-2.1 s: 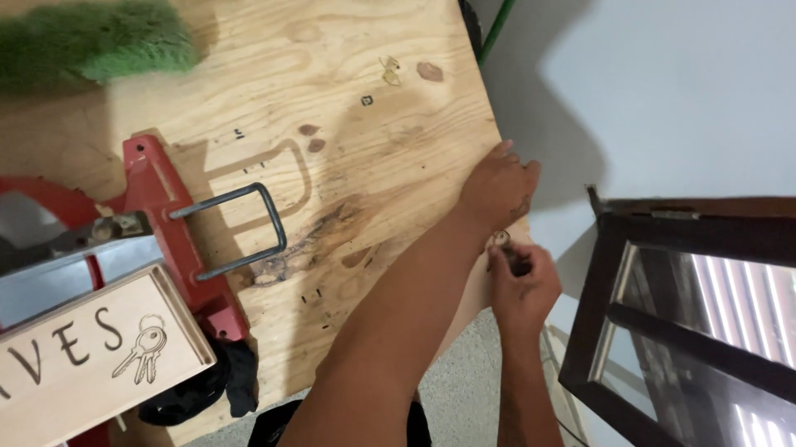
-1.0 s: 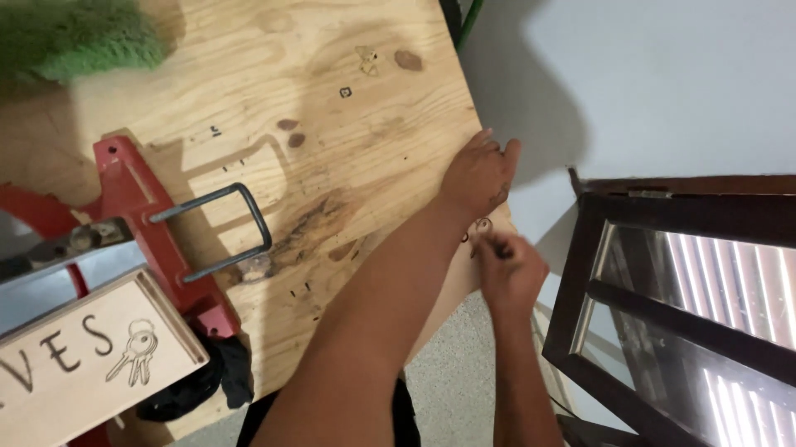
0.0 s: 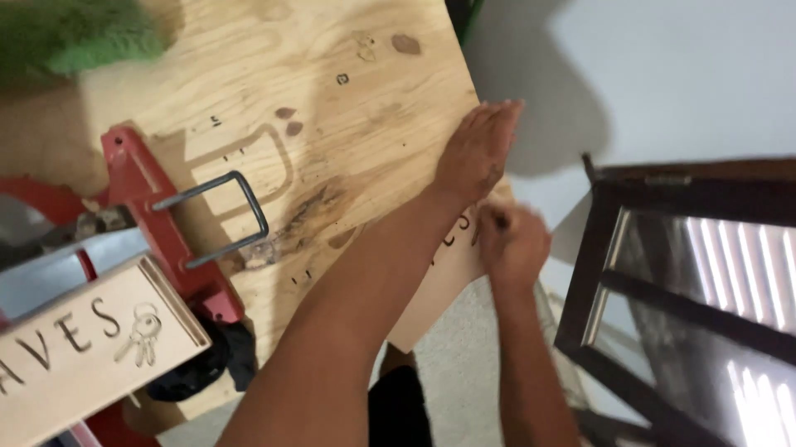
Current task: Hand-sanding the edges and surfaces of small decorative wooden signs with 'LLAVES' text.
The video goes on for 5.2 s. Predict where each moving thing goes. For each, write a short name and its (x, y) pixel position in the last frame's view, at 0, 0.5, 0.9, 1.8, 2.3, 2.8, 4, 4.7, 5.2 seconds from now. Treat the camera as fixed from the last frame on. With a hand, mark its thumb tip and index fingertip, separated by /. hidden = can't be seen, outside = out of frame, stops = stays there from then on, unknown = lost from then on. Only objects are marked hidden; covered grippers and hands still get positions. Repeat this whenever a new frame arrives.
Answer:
wooden LLAVES sign: (435, 258) (434, 254) (433, 262) (426, 252) (425, 251) (453, 260) (424, 267) (422, 275) (423, 268)
dark piece of sandpaper: (499, 221) (485, 245) (476, 320) (419, 343) (476, 304) (540, 259) (511, 218) (511, 224) (506, 226)
left hand: (510, 138)/(515, 103) (495, 140)/(507, 104) (495, 156)/(499, 117) (518, 292)/(533, 240) (535, 322)/(559, 277) (478, 231)/(490, 188) (463, 218)/(481, 187) stops
right hand: (473, 215)/(484, 211) (459, 236)/(470, 233) (450, 308)/(456, 306) (400, 342)/(399, 354) (411, 349)/(413, 354) (524, 254)/(520, 259) (489, 213)/(503, 220) stops

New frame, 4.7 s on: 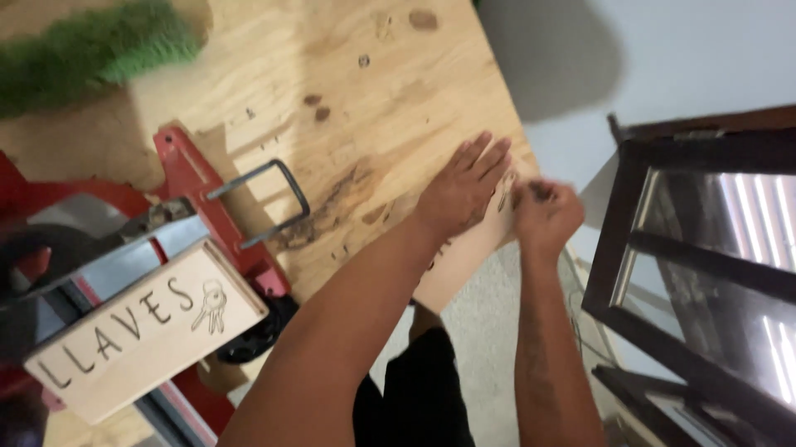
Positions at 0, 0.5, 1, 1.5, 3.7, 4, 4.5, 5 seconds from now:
wooden LLAVES sign: (453, 243) (453, 237) (458, 239) (458, 239) (477, 220) stops
dark piece of sandpaper: (539, 191) (534, 194) (535, 196) (536, 194) hidden (578, 249) (555, 209) (554, 211)
left hand: (493, 187)/(509, 156) (491, 185)/(510, 155) (495, 186)/(512, 156) (492, 184)/(512, 155) (510, 254)/(500, 181) (506, 265)/(512, 189) (537, 156)/(539, 129) (530, 150)/(536, 127)
right hand: (520, 181)/(533, 189) (516, 184)/(532, 191) (518, 183)/(527, 185) (512, 189)/(524, 189) (500, 340)/(491, 334) (560, 244)/(563, 240) (533, 204)/(537, 203) (525, 195)/(542, 201)

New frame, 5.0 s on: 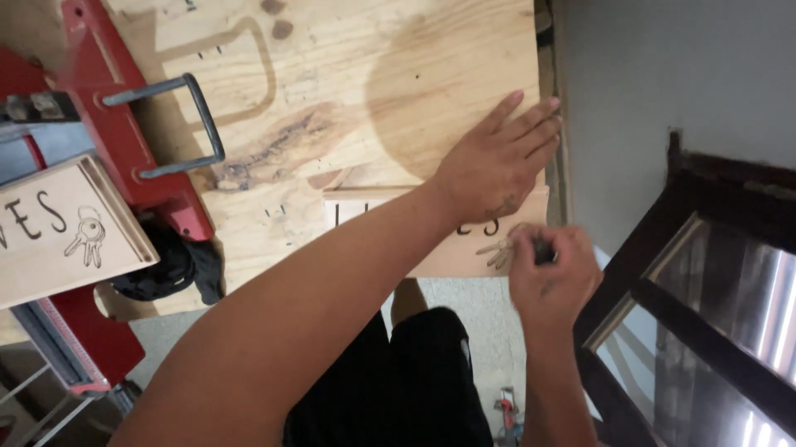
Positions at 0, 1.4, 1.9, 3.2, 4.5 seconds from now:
wooden LLAVES sign: (440, 238) (439, 237) (442, 241) (432, 230) (448, 216)
dark piece of sandpaper: (541, 250) (550, 226) (553, 226) (548, 285) hidden
left hand: (538, 163)/(556, 134) (534, 169)/(563, 136) (537, 169)/(562, 138) (531, 294)/(519, 227) (457, 231)/(458, 213)
right hand: (513, 218)/(531, 232) (530, 219)/(533, 223) (527, 216)/(531, 222) (532, 262)/(561, 248) unknown

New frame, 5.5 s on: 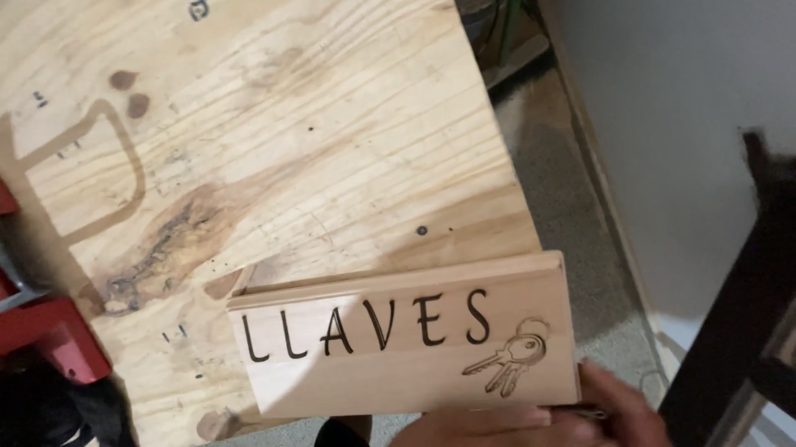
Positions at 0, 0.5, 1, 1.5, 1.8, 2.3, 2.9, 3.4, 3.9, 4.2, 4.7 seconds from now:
wooden LLAVES sign: (404, 340) (402, 344) (369, 334) (328, 315) (306, 294) (303, 294) (311, 297) (324, 304) (372, 332) (390, 325) (409, 334)
dark piece of sandpaper: (585, 411) (632, 402) (609, 368) (599, 355) (600, 352) (601, 357) (603, 356) (598, 328) (613, 404) (616, 397) (652, 418)
left hand: (426, 367)/(525, 373) (507, 437)/(462, 275) (486, 426)/(463, 271) (463, 411)/(456, 268) (469, 407)/(452, 263) (465, 405)/(451, 265) (466, 402)/(449, 262) (461, 408)/(453, 263) (477, 408)/(481, 282) (499, 406)/(534, 301) (467, 394)/(428, 295)
right hand: (584, 363)/(558, 401) (627, 384)/(630, 368) (552, 352)/(571, 354) (504, 322)/(529, 318) (510, 313)/(527, 313) (506, 317)/(524, 314) (502, 317)/(523, 315) (506, 292)/(532, 298) (570, 390)/(552, 421) (631, 364)/(583, 374) (613, 422)/(648, 369)

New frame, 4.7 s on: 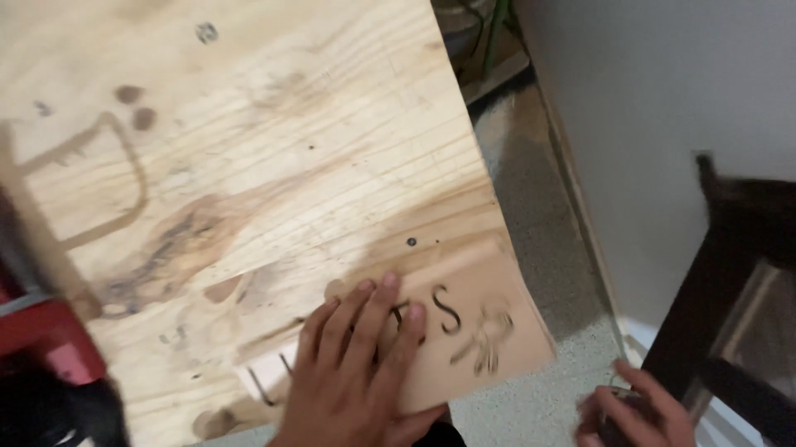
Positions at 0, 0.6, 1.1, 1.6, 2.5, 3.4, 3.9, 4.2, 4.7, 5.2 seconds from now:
wooden LLAVES sign: (400, 341) (371, 355) (352, 361) (278, 396) (317, 368) (333, 349) (337, 349) (358, 336) (388, 316) (388, 316)
stacked wooden LLAVES signs: hidden outside outside outside outside outside outside outside outside (7, 354)
dark piece of sandpaper: (616, 416) hidden hidden hidden (240, 226) stops
black cloth: (56, 412) (56, 412) (56, 412) (56, 412) outside (484, 273) (380, 337) (461, 288) (363, 375) (187, 292)
left hand: (451, 396)/(418, 307) outside/(326, 336) (332, 437)/(307, 344) outside/(218, 376) outside (282, 442)/(237, 368) outside/(231, 371) (308, 433)/(237, 366) outside/(259, 357) outside
right hand: (581, 420)/(612, 371) (375, 355)/(413, 290) (341, 358)/(399, 305) (307, 305)/(302, 244) outside (444, 340)/(448, 277) (292, 405)/(299, 370) (416, 347)/(420, 300) outside/(248, 423) (35, 353)/(13, 309)

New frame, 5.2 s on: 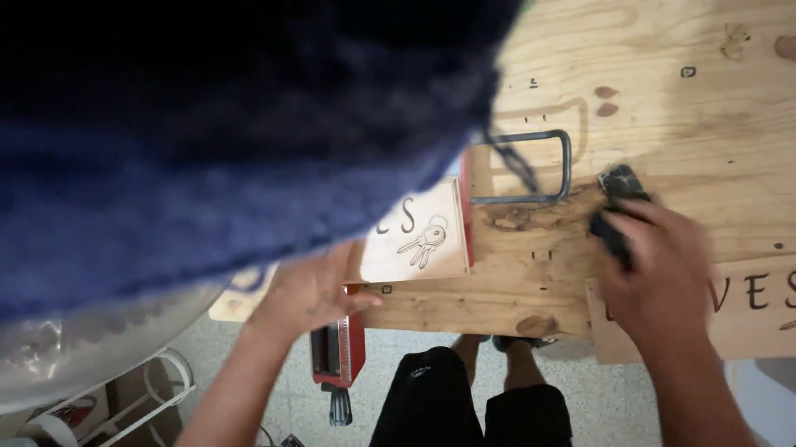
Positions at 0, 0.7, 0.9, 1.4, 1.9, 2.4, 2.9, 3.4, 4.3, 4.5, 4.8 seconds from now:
stacked wooden LLAVES signs: (379, 238) (642, 341) (681, 324) (727, 331) (730, 334) (730, 331) (461, 271) (462, 254) (463, 215) stops
dark piece of sandpaper: (624, 189) outside outside (759, 323) (714, 318) (773, 331) outside (785, 284) (726, 278) (763, 267) (754, 271)
black cloth: (612, 236) (522, 278) stops
left hand: (386, 305)/(363, 245) (678, 398)/(663, 315) (698, 385)/(719, 302) (731, 367)/(741, 305) (719, 362)/(742, 311) (710, 362)/(737, 305) (432, 360)/(435, 253) unknown
right hand: (596, 241)/(607, 212) outside outside (771, 347)/(794, 321) (708, 348)/(743, 313) (742, 388)/(758, 341) outside outside (717, 310)/(744, 271) (734, 297)/(786, 265) (729, 295)/(787, 263)

